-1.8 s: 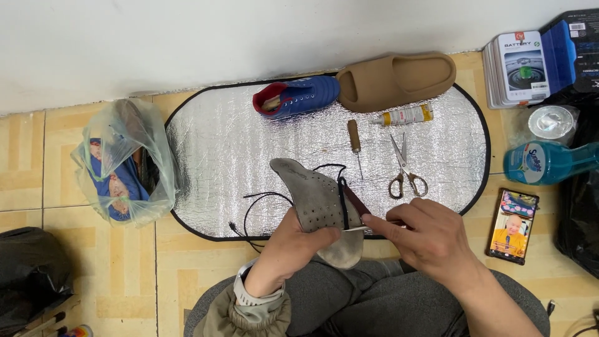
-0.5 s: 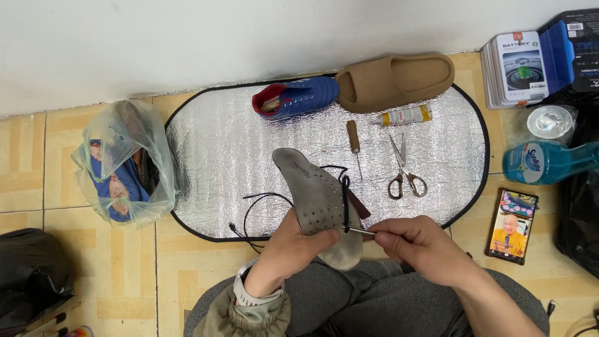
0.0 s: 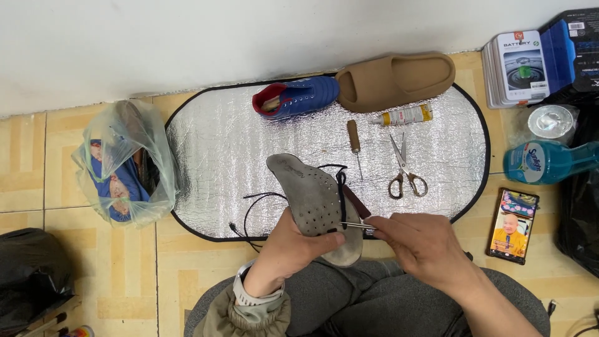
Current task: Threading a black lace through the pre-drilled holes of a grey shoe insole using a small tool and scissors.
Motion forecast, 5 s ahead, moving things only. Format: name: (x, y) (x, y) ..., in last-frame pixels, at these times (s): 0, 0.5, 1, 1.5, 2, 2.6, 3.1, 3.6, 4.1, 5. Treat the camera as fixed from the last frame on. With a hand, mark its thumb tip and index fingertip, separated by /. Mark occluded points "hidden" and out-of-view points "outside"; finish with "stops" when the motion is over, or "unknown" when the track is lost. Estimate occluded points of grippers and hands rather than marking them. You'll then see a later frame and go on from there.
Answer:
right hand: (380, 233)/(371, 223) (388, 225)/(372, 218) (381, 235)/(367, 222) (384, 238)/(370, 246) (390, 222)/(372, 213) (389, 225)/(372, 216) (384, 234)/(371, 223) (385, 238)/(375, 253) (381, 221)/(376, 216) (388, 233)/(373, 223)

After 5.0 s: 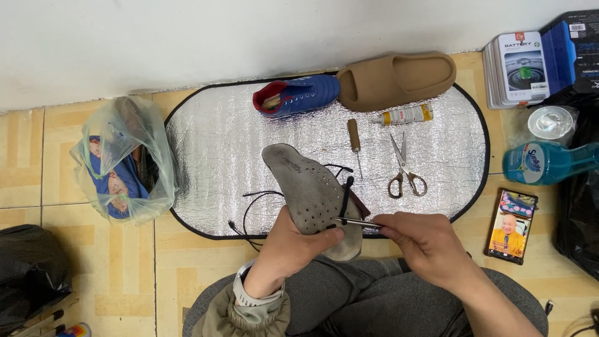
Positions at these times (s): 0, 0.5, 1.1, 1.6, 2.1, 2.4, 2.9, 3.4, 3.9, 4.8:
grey perforated insole: (312, 197) (311, 198) (309, 201) (306, 204) (297, 198) (300, 200) stops
black lace: (348, 189) (346, 189) (343, 189) (344, 193) (354, 205) (355, 208) (351, 200) stops
left hand: (338, 235)/(336, 215) (337, 235)/(337, 213) (336, 233)/(336, 211) (332, 232)/(331, 210) (328, 229)/(327, 207) (327, 229)/(327, 205) (335, 236)/(334, 217) (329, 230)/(327, 206) (333, 235)/(332, 216) (333, 233)/(330, 210)
right hand: (389, 232)/(374, 222) (393, 230)/(387, 220) (390, 222)/(380, 217) (382, 227)/(375, 218) (373, 218)/(371, 210) (377, 214)/(367, 209) (374, 228)/(363, 223) (372, 227)/(368, 216) (371, 230)/(361, 228) (369, 231)/(358, 227)

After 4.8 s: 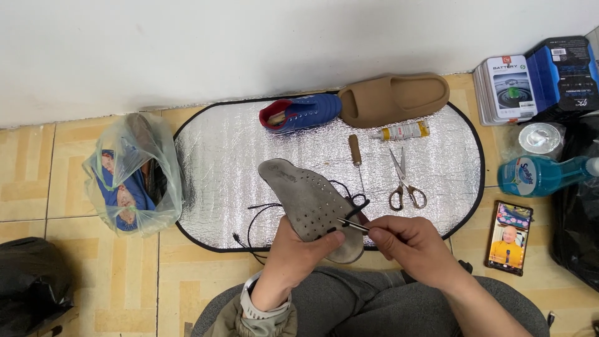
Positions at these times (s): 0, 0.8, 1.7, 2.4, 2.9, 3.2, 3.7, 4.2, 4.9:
metal tweezers: (358, 227) (359, 223) (358, 224) (352, 221) (360, 227) (352, 219) (361, 228) (347, 220) (353, 225)
right hand: (373, 237)/(362, 234) (373, 235)/(363, 222) (380, 230)/(373, 226) (375, 229)/(363, 216) (378, 233)/(361, 227) (375, 227)/(364, 220) (378, 232)/(360, 231) (371, 230)/(359, 217) (370, 236)/(363, 221)

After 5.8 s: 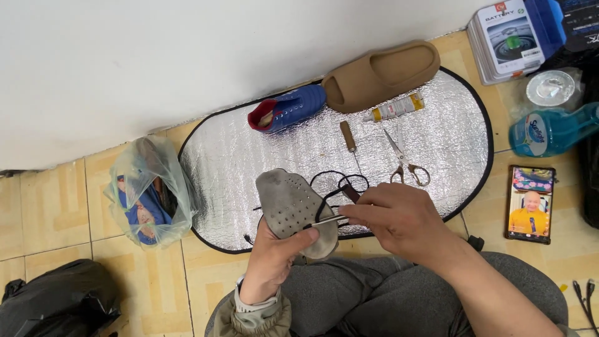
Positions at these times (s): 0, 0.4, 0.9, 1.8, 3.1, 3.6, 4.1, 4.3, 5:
metal tweezers: (331, 220) (339, 222) (333, 226) (333, 225) (342, 227) (333, 228) (339, 228) (337, 228) (343, 226)
left hand: (314, 237)/(310, 208) (318, 241)/(313, 208) (316, 241)/(314, 213) (316, 242)/(315, 215) (314, 245)/(314, 218) stops
right hand: (357, 216)/(347, 214) (361, 223)/(356, 226) (369, 222)/(344, 221) (360, 222)/(346, 219) (372, 234)/(354, 224) (369, 226)/(345, 215) (371, 231)/(351, 226) (365, 226)/(346, 220) (372, 229)/(356, 222)

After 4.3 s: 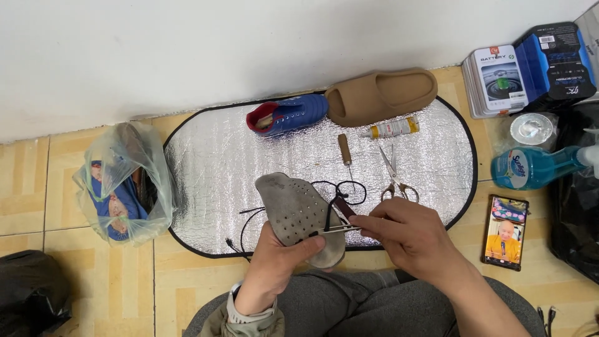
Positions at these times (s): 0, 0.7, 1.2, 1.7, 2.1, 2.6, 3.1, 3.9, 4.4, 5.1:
right hand: (372, 230)/(355, 222) (378, 234)/(362, 225) (366, 225)/(354, 211) (368, 237)/(360, 225) (372, 223)/(360, 215) (370, 232)/(358, 226) (367, 221)/(357, 213) (370, 224)/(363, 217) (375, 223)/(372, 218) (372, 225)/(368, 219)

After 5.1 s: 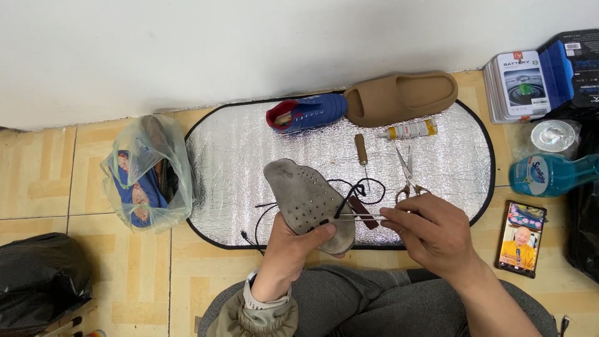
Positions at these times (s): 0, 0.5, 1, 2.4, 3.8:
right hand: (389, 221)/(385, 214) (383, 222)/(381, 215) (380, 223)/(377, 213) (383, 226)/(372, 219) (384, 228)/(374, 223)

